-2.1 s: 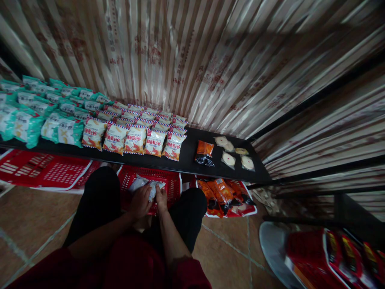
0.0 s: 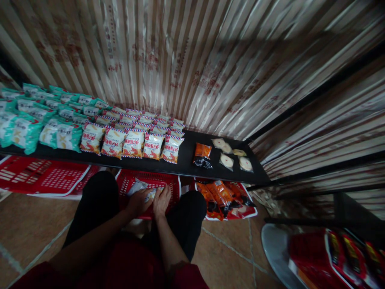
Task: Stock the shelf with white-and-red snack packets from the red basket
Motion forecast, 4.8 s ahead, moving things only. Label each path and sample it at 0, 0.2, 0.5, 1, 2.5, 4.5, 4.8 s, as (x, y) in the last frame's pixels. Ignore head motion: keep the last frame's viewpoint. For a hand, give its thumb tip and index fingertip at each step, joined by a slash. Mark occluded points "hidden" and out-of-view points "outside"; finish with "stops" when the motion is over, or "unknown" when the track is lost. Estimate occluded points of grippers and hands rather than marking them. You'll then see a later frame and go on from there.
white-and-red snack packet: (150, 195) (149, 196) (147, 197) (146, 199) (156, 193) (161, 187) (164, 187)
right hand: (160, 188)/(164, 184) (159, 189)/(157, 187) (155, 190)/(151, 194) (156, 190)/(149, 198) (169, 189)/(159, 193) (167, 189)/(162, 189) (169, 189)/(164, 190)

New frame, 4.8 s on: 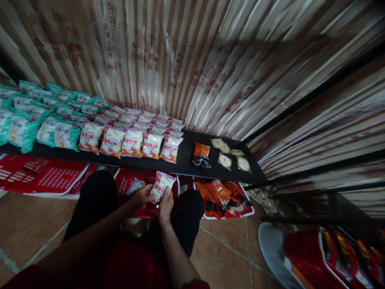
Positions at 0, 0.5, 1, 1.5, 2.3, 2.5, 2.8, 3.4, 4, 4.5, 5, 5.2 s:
white-and-red snack packet: (162, 186) (167, 181) (170, 171) (174, 162) (174, 155) (174, 154) (175, 154) (176, 150) stops
white-and-red snack packet: (171, 148) (171, 148) (171, 148) (171, 148) (172, 143) (173, 143) (173, 143) (174, 139) stops
right hand: (168, 188)/(162, 189) (171, 186)/(168, 183) (171, 178)/(174, 172) (175, 167)/(179, 162) (174, 160)/(179, 155) (174, 160)/(177, 156) (175, 159)/(178, 156) (177, 155)/(179, 153) (176, 156)/(179, 152) (174, 157)/(178, 153) (176, 158)/(178, 152) (183, 157)/(182, 152)

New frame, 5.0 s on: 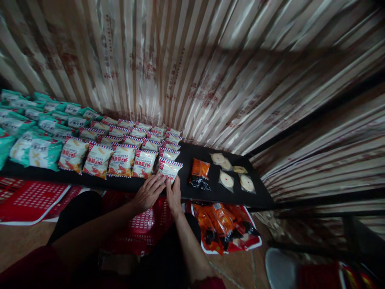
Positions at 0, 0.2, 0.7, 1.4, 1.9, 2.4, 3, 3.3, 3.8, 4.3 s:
right hand: (169, 180)/(173, 172) (178, 179)/(177, 172) (183, 153)/(182, 153) (180, 140)/(179, 143) (181, 137)/(180, 142) (181, 135)/(182, 139) (183, 136)/(183, 140) (178, 140)/(178, 144) (179, 140)/(179, 142) (183, 141)/(183, 143)

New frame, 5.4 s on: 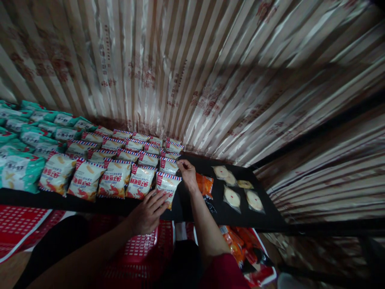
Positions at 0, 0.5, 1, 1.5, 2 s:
left hand: (160, 217)/(169, 205) (160, 217)/(169, 204) (160, 216)/(169, 203) (154, 217)/(166, 203) (142, 220)/(151, 205)
right hand: (178, 162)/(178, 164) (177, 163)/(177, 165) (178, 187)/(175, 187) (170, 195)/(171, 190) (169, 194)/(170, 189)

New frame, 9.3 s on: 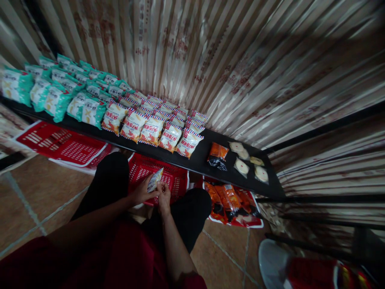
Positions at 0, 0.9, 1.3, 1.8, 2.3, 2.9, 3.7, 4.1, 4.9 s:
white-and-red snack packet: (155, 180) (150, 186) (153, 184) (159, 183) (160, 184) (164, 177) (171, 160) (175, 150) (171, 144)
left hand: (158, 192)/(155, 175) (158, 182)/(153, 187) (159, 179)/(154, 184) (160, 179)/(159, 179) (161, 180)/(160, 179) (161, 172)/(161, 170) (162, 169)/(162, 162) (158, 157)/(161, 153) (157, 153)/(161, 150)
right hand: (159, 184)/(158, 184) (159, 183)/(154, 178) (158, 182)/(157, 179) (166, 180)/(163, 182) (169, 181)/(164, 184) (166, 179)/(165, 176) (169, 168)/(174, 162) (172, 157)/(177, 154) (171, 152)/(176, 148)

